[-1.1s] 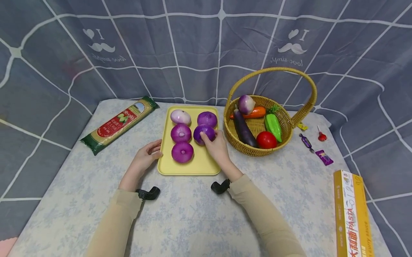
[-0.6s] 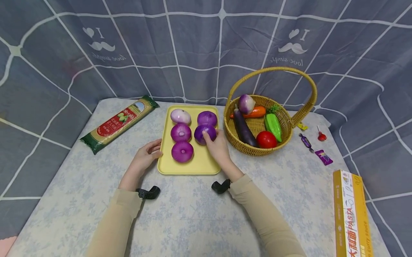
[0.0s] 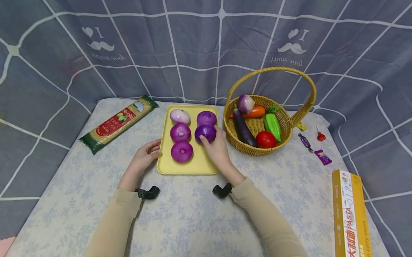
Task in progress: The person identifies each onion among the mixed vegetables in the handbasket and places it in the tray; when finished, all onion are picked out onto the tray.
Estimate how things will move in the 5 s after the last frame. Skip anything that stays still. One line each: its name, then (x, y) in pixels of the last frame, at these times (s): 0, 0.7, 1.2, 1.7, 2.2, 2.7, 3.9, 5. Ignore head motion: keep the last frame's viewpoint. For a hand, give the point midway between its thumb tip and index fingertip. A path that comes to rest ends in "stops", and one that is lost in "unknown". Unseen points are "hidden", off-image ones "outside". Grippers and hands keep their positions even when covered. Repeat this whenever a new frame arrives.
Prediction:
purple and white onion: (245, 104) (245, 104) (245, 104) (246, 104) (245, 103) (246, 104) (228, 128) (210, 151)
right hand: (206, 131) (227, 124) (250, 104) (248, 100) (247, 101) (246, 102) (229, 128) (208, 152)

